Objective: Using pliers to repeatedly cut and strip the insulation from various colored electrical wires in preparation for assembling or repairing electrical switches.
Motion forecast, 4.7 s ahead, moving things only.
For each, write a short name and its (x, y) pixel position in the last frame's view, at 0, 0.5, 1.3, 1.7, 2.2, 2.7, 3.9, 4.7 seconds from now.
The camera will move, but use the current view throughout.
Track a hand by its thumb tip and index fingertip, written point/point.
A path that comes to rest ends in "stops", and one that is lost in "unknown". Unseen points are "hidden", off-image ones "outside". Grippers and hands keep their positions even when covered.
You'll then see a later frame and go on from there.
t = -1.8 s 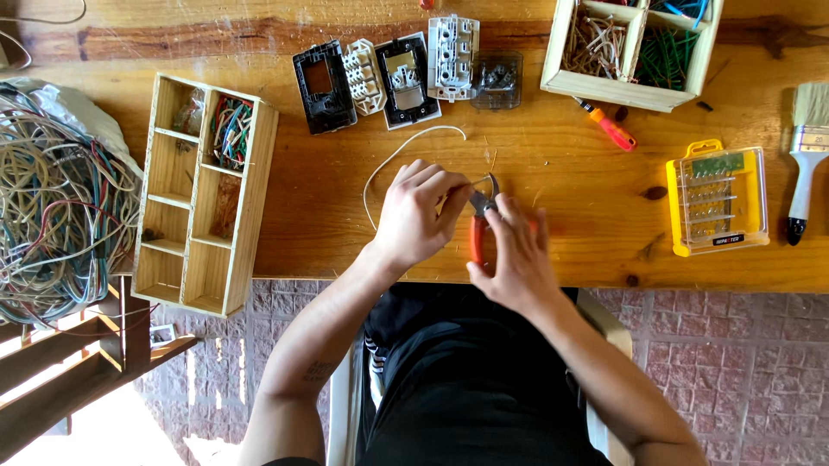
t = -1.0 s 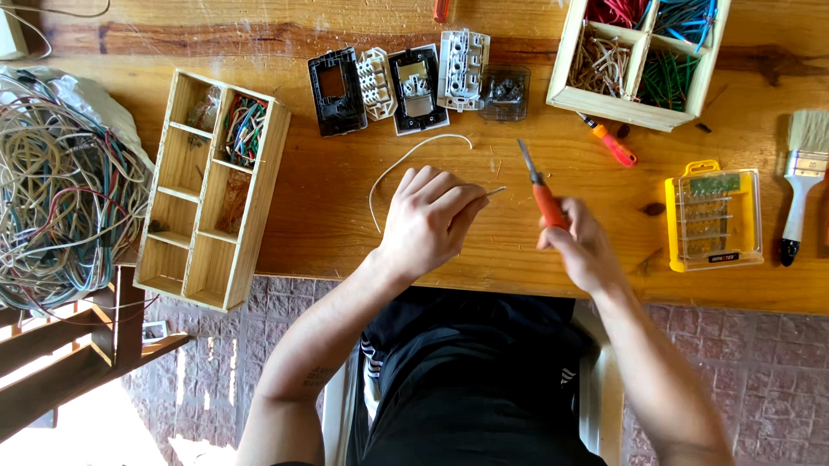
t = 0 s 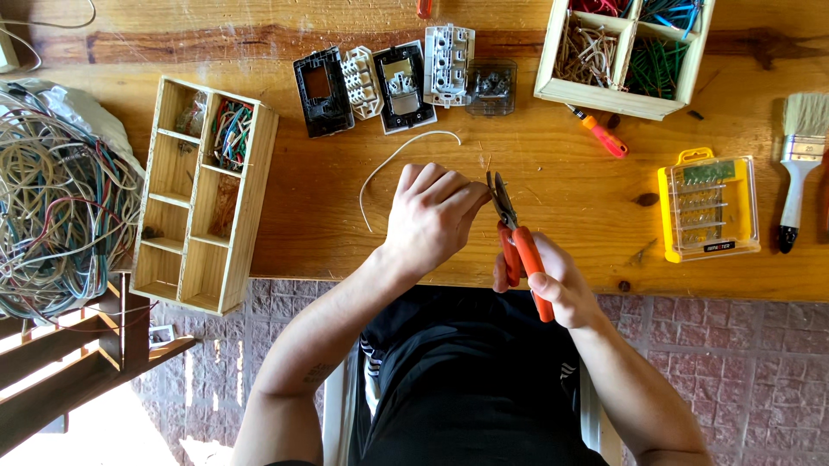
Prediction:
short white wire piece: (491, 192) (489, 191) (498, 187) (497, 188) (507, 183) (501, 189) (497, 190) (507, 184)
left hand: (486, 190)/(482, 195) (484, 191)/(481, 189) (492, 185)/(489, 190) (489, 191)/(488, 186) (494, 190)/(499, 207) (489, 192)/(481, 189) (494, 191)/(480, 191) (493, 189)/(497, 200)
right hand: (528, 277)/(503, 261) (521, 278)/(502, 258) (522, 277)/(507, 248) (517, 275)/(507, 246) (520, 282)/(513, 245) (519, 283)/(510, 249) (524, 279)/(509, 252) (511, 282)/(523, 232)

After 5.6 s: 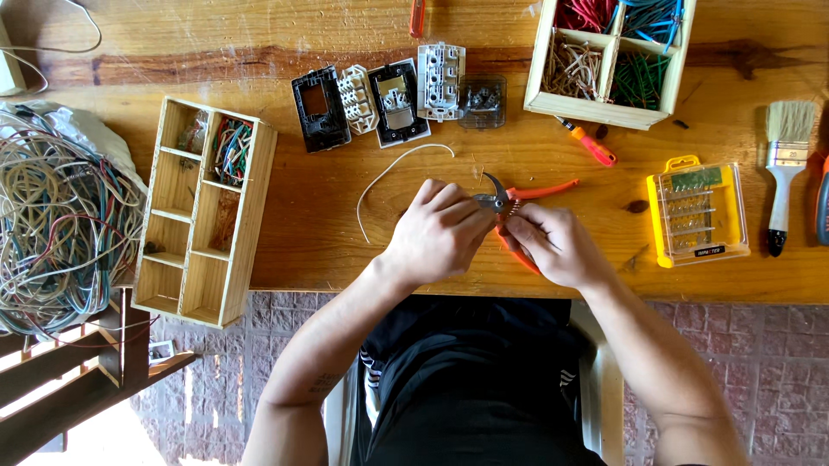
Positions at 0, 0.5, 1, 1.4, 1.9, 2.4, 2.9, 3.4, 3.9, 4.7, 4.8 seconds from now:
short white wire piece: (500, 217) (505, 224) (501, 223) (497, 223) (491, 223) (488, 222) hidden hidden hidden (449, 212) (455, 212)
left hand: (488, 218)/(485, 220) (500, 224)/(485, 231) (495, 225)/(492, 239) (487, 223)/(489, 240) (479, 225)/(483, 240) (476, 221)/(478, 238) (357, 174)/(346, 207) (395, 218)/(396, 220) (345, 221)/(348, 224) (441, 211)/(432, 219) (447, 206)/(439, 220)
right hand: (507, 222)/(506, 248) (512, 226)/(505, 229) (512, 227)/(506, 225) (505, 230)/(501, 228) (502, 230)/(498, 228) (500, 227)/(497, 223) (658, 176)/(649, 174) (318, 173)/(313, 175) (286, 154)/(291, 162) (452, 213)/(460, 221) (456, 213)/(464, 221)

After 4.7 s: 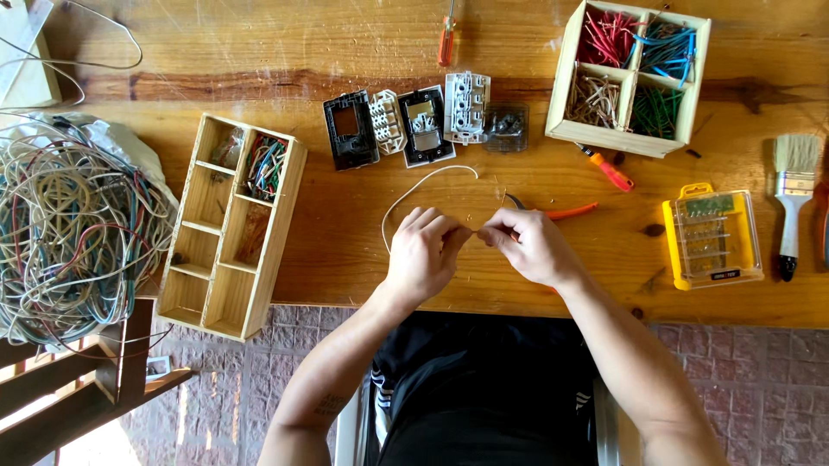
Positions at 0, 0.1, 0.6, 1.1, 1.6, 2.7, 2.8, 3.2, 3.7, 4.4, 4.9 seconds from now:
orange-handled cutting pliers: (541, 215) (541, 215) (541, 215) (541, 215) (541, 215) (541, 215) (541, 215) (541, 233) (511, 247) (519, 241) (519, 238)
long white wire: (413, 186) (413, 186) (413, 186) (413, 186) (413, 186) (436, 173) (433, 175) (437, 177) (475, 200) (485, 207) (481, 206)
short white wire piece: (474, 232) (480, 232) (513, 234) (530, 233) (523, 232) hidden hidden hidden hidden hidden hidden
left hand: (467, 230)/(458, 237) (473, 225)/(464, 238) (506, 229)/(493, 247) (524, 232)/(515, 241) (511, 224)/(500, 255) (437, 187)/(426, 176) (432, 185)/(419, 171) (429, 189)/(424, 192) (470, 209)/(463, 208) (485, 213)/(476, 216) (477, 210)/(469, 213)
right hand: (477, 233)/(484, 241) (482, 232)/(489, 240) (521, 234)/(521, 245) (534, 232)/(532, 240) (534, 238)/(537, 238) (546, 214)/(570, 190) (525, 251)/(563, 194) (545, 264)/(561, 228) (519, 256)/(490, 257) (521, 242)/(501, 254) (519, 232)/(505, 251)

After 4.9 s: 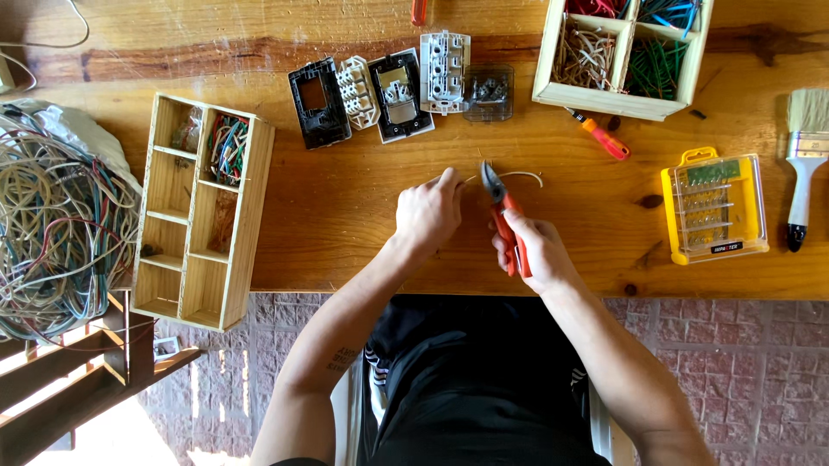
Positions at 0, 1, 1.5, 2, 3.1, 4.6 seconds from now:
orange-handled cutting pliers: (505, 216) (544, 238) (524, 231) (520, 229) (514, 227) (524, 232)
long white wire: (466, 183) (377, 154) stops
short white wire piece: hidden (525, 181) (507, 187) (504, 184) (500, 185) (511, 185)
left hand: (462, 188)/(454, 190) (508, 184)/(504, 185) (497, 200)/(493, 193) (492, 188)/(489, 191) (485, 186)/(484, 191) (500, 196)/(497, 195)
right hand: (505, 210)/(491, 230) (551, 247)/(520, 247) (517, 236)/(503, 245) (514, 235)/(498, 244) (506, 236)/(496, 240) (512, 253)/(511, 239)

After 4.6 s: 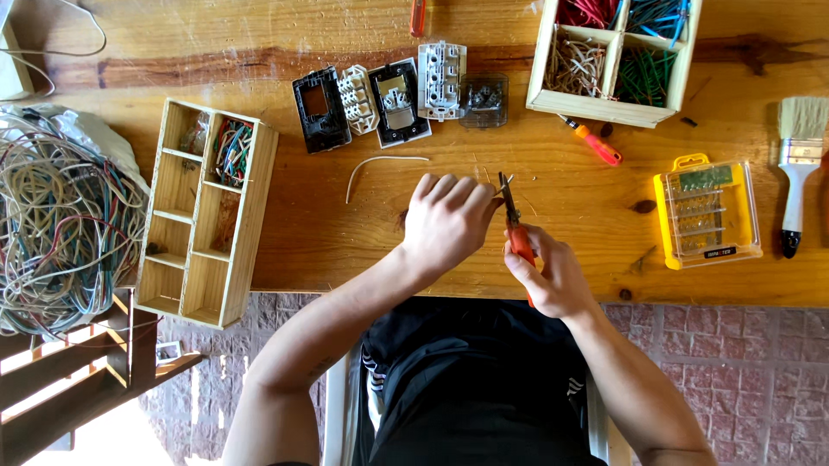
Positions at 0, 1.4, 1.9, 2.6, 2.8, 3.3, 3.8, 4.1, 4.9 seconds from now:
orange-handled cutting pliers: (517, 233) (508, 229) (507, 234) (511, 233) (513, 220) (521, 209) stops
short white wire piece: (503, 186) (488, 186) (493, 183) (500, 189) (471, 153) (509, 204) (508, 221) stops
left hand: (492, 198)/(489, 196) (469, 189)/(472, 193) (483, 192)/(478, 198) (489, 192)/(493, 211) (460, 160)/(470, 172) (502, 210)/(503, 210) (494, 218)/(499, 226) (500, 224)/(504, 238) (490, 224)/(490, 238)
right hand: (505, 254)/(505, 241) (496, 253)/(501, 236) (498, 261)/(499, 240) (501, 261)/(506, 237) (499, 251)/(528, 213) (517, 201)/(503, 225) (510, 224)/(508, 217) (514, 227)/(522, 218) (514, 226)/(522, 220)

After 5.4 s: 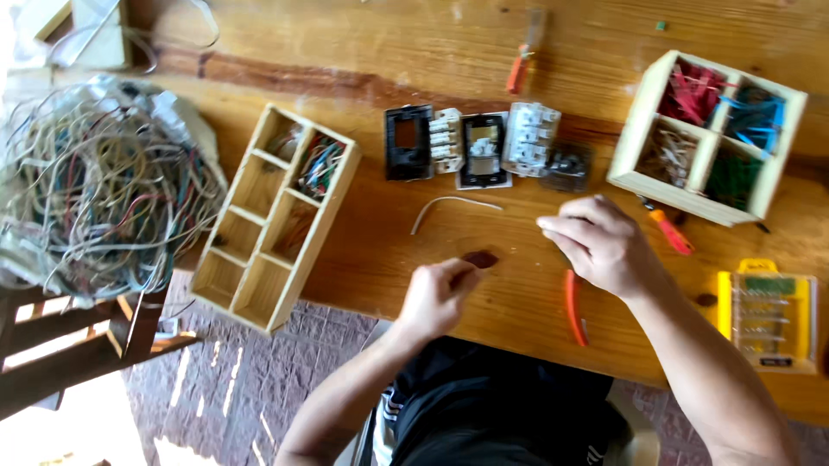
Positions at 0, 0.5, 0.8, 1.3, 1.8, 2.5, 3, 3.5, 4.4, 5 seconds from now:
short white wire piece: hidden hidden hidden (526, 291) (570, 300) (577, 292) (569, 292) (576, 302) (582, 297) (560, 310)
left hand: (478, 275)/(480, 276) (457, 301)/(460, 299) (448, 283)/(451, 281) (516, 293)/(516, 291) (561, 298)/(547, 301) (566, 292)/(554, 289) (556, 271)/(539, 291) (566, 303)/(552, 318) (580, 294)/(568, 288) (556, 311)/(553, 328)
right hand: (546, 228)/(543, 222) (334, 156)/(342, 146) (393, 159)/(409, 183) (534, 287)/(527, 319) (574, 295)/(572, 319) (597, 295)/(586, 327) (591, 296)/(584, 311) (588, 302)/(585, 308) (597, 290)/(583, 304) (578, 310)/(585, 305)

